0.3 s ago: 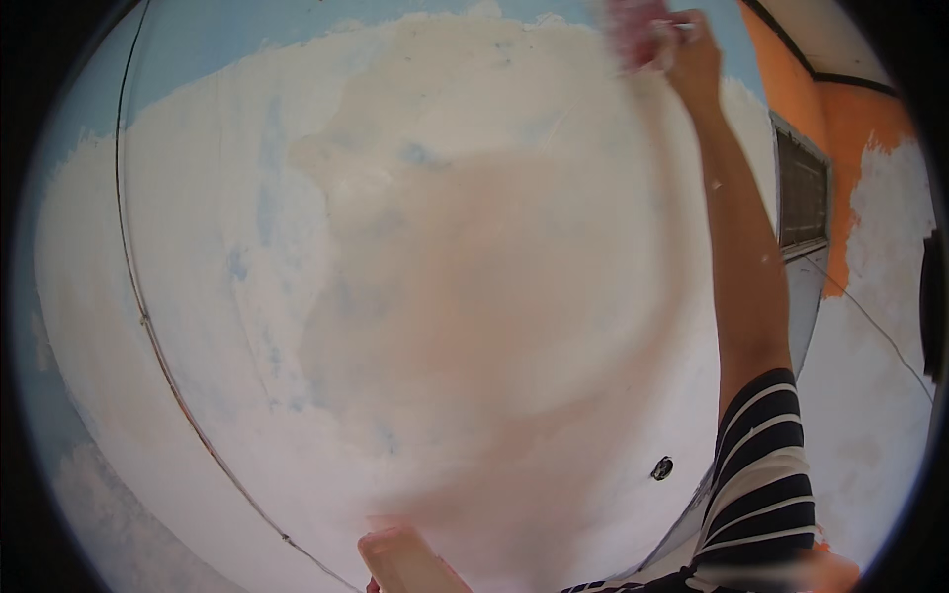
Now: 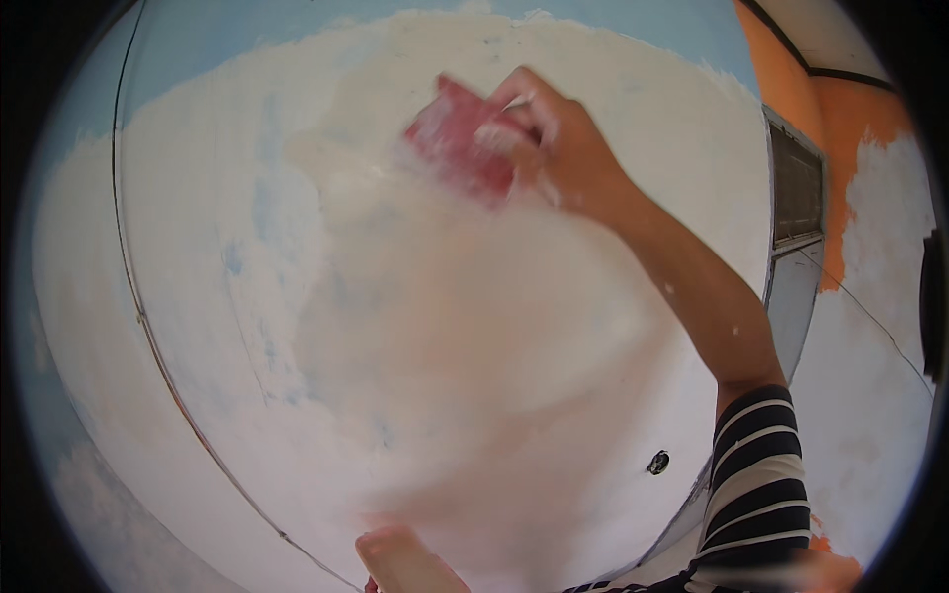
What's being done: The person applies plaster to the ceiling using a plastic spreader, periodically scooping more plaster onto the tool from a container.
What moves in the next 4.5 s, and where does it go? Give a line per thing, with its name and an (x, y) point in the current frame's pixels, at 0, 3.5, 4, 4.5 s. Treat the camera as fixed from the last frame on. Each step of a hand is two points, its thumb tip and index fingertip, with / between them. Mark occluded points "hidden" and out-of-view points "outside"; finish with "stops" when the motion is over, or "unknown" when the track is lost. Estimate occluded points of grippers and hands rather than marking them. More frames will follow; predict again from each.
red plastic spreader: (460, 144) (419, 191) (437, 185) (451, 289)
right hand: (494, 132)/(495, 114) (476, 132)/(470, 112) (483, 151)/(477, 126) (493, 267)/(483, 235)

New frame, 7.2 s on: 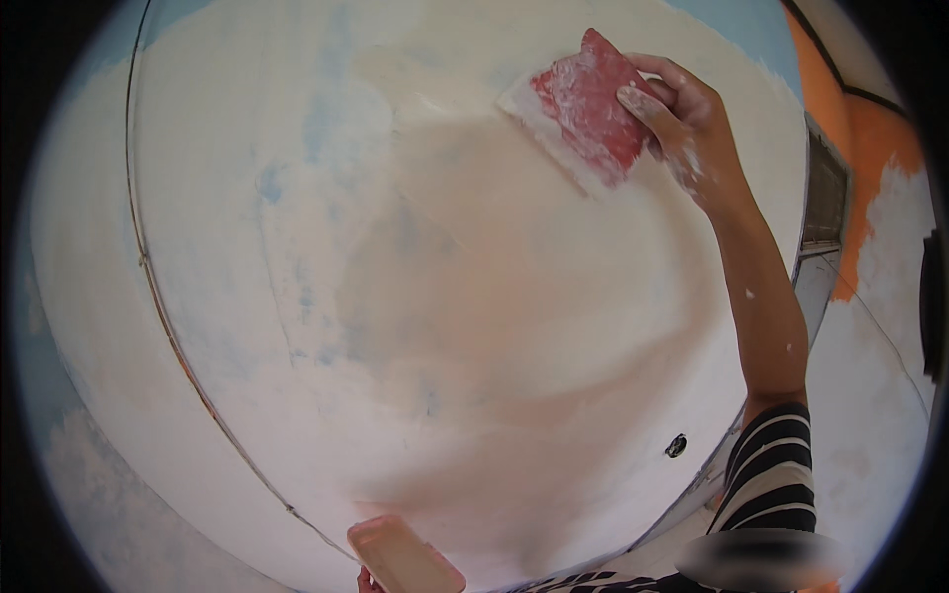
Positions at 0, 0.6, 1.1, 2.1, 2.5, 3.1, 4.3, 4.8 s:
red plastic spreader: (581, 111) (630, 66) (675, 34) (625, 45) (647, 33) (455, 140) (457, 72) (544, 11)
right hand: (631, 93)/(623, 66) (663, 56)/(656, 41) (702, 18)/(697, 2) (661, 44)/(653, 21) (680, 21)/(675, 2) (503, 126)/(495, 90) (518, 35)/(498, 15) outside

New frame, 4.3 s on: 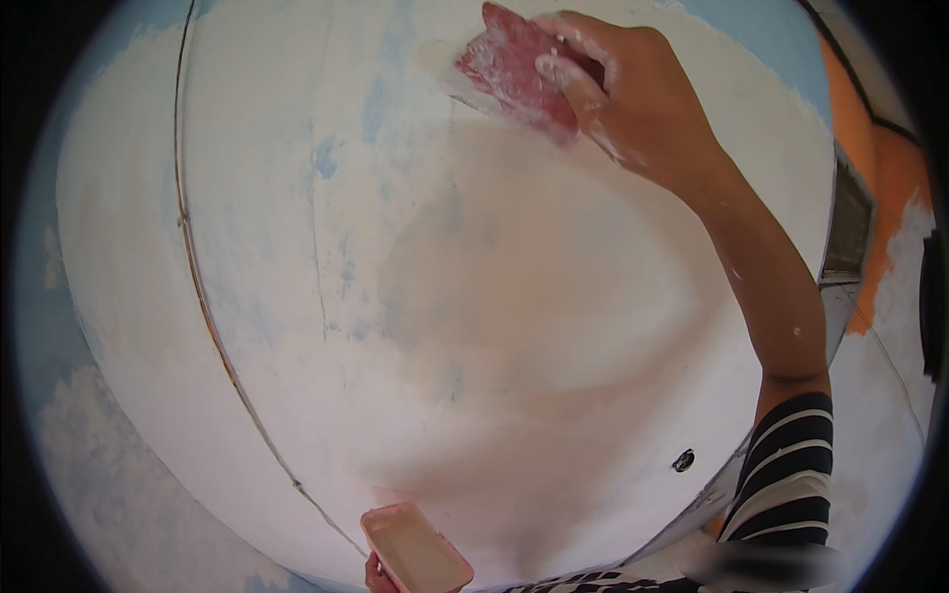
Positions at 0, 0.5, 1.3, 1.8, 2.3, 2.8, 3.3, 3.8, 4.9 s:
red plastic spreader: (515, 77) (593, 27) (559, 95) (558, 146) (546, 178) (561, 270) (635, 230) (815, 134) (575, 372)
pink plaster container: (415, 550) (414, 547) (413, 547) (412, 551) (415, 550) (418, 550) (422, 557) (430, 547) (432, 564)
right hand: (572, 49)/(555, 29) (638, 5)/(634, 5) (607, 71)/(601, 53) (591, 142)/(579, 113) (583, 161)/(570, 137) (619, 230)/(607, 204) (706, 223)/(701, 198) (829, 144)/(832, 138) (626, 343)/(628, 308)

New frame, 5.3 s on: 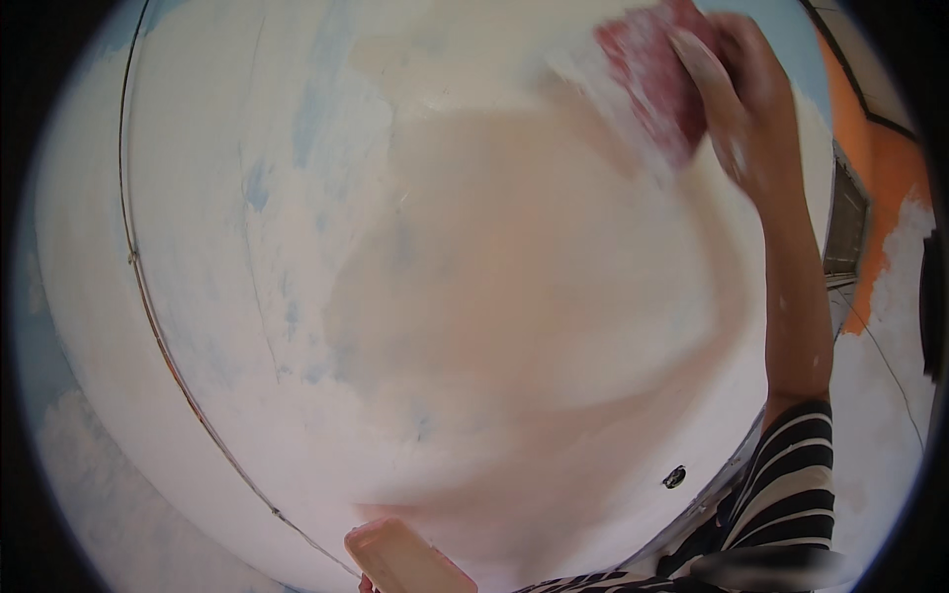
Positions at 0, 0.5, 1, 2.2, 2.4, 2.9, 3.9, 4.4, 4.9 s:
red plastic spreader: (641, 86) (545, 25) (563, 18) (583, 53) outside outside outside outside outside
pink plaster container: (406, 559) (406, 559) (402, 571) hidden hidden hidden (405, 591) (410, 574) (416, 576)
right hand: (682, 44)/(682, 33) outside outside (605, 26)/(617, 17) outside outside outside outside outside

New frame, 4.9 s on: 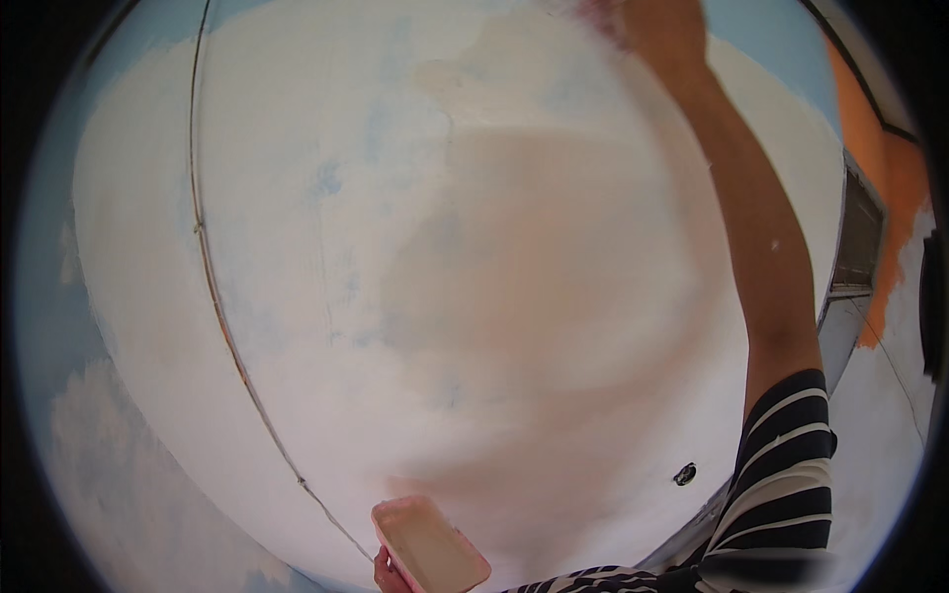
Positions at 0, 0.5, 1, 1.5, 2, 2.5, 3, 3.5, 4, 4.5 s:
red plastic spreader: (596, 19) (550, 3) (460, 66) (479, 23) (486, 30) (488, 114) (479, 126) (422, 471) (426, 552) (421, 571)
pink plaster container: (429, 546) (412, 545) (410, 548) (410, 549) (410, 553) (414, 551) (422, 554) (423, 552) (405, 560) (407, 563)
left hand: (376, 549)/(400, 532) (366, 552)/(390, 535) (364, 552)/(387, 535) (365, 553)/(388, 535) (365, 555)/(388, 538) (369, 552)/(391, 534) (375, 553)/(397, 535) (376, 550)/(403, 529) (376, 562)/(379, 550) (372, 555)/(389, 547)
right hand: outside outside (479, 32)/(518, 9) (487, 5)/outside (496, 13)/outside (510, 78)/(531, 53) (477, 95)/(508, 58) (481, 459)/(502, 438) (464, 556)/(462, 543) (455, 569)/(439, 564)

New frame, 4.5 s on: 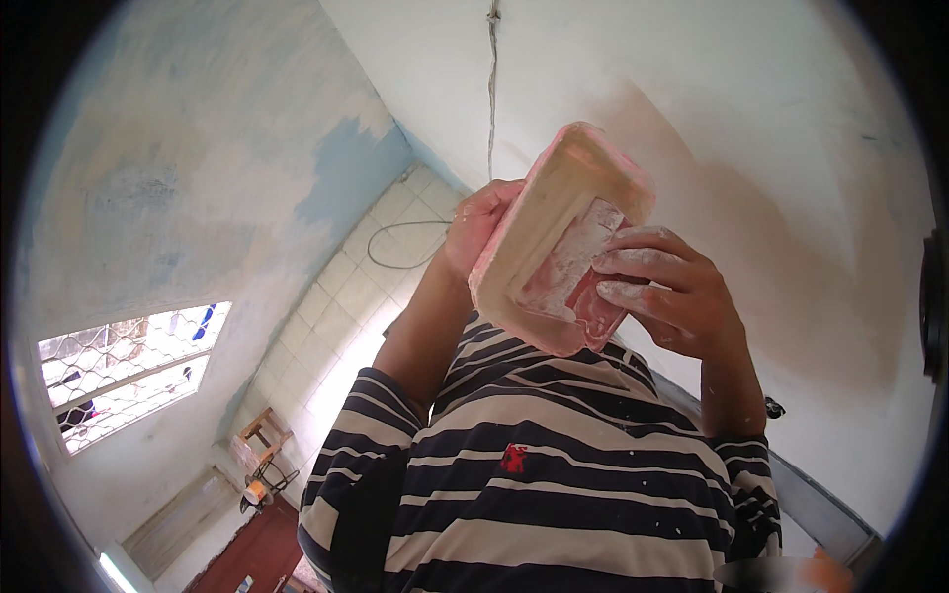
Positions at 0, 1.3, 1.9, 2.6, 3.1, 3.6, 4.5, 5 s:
pink plaster container: (556, 230) (577, 241) (590, 209) (577, 211) (579, 211) (574, 207) (576, 213) (581, 205)
left hand: (519, 185)/(551, 189) (545, 198)/(582, 208) (541, 171)/(576, 178) (527, 169)/(565, 176) (533, 173)/(569, 179) (532, 176)/(567, 182) stops

